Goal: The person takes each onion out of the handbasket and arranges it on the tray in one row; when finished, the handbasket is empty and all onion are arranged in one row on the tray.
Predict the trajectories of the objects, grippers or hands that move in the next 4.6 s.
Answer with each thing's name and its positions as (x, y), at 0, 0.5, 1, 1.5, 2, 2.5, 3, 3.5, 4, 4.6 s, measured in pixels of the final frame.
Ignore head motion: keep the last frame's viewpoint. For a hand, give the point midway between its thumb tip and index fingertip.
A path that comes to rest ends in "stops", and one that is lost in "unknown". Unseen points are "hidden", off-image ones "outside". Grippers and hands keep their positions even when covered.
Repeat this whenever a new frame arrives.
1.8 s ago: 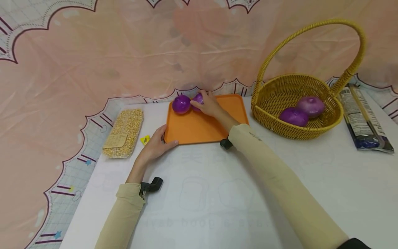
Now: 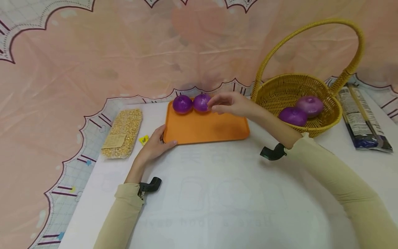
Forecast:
right hand: (207, 107) (228, 116) (247, 114) (257, 107) (264, 100) (270, 97) (272, 105) (275, 111) (275, 112) unknown

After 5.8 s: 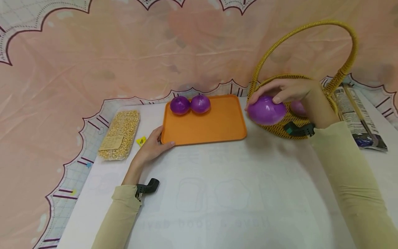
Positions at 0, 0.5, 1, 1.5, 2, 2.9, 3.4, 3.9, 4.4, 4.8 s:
purple onion: (267, 111) (253, 118) (230, 99) (225, 93) (223, 93) (219, 99) (214, 100) stops
right hand: (256, 104) (242, 109) (223, 89) (219, 86) (216, 86) (212, 92) (207, 94) stops

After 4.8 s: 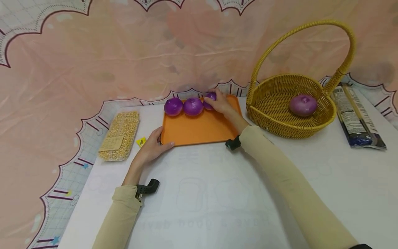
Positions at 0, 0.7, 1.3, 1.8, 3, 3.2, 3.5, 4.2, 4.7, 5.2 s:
right hand: (203, 95) (205, 91) (210, 87) (210, 85) (209, 95) (213, 100) (219, 104) (260, 104) (271, 91) unknown

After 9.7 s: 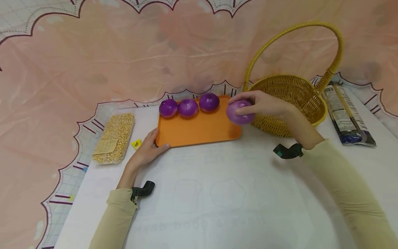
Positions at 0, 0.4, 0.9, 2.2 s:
pale purple onion: (241, 112) (228, 112) (222, 101) hidden
right hand: (228, 108) (214, 107) (213, 94) unknown

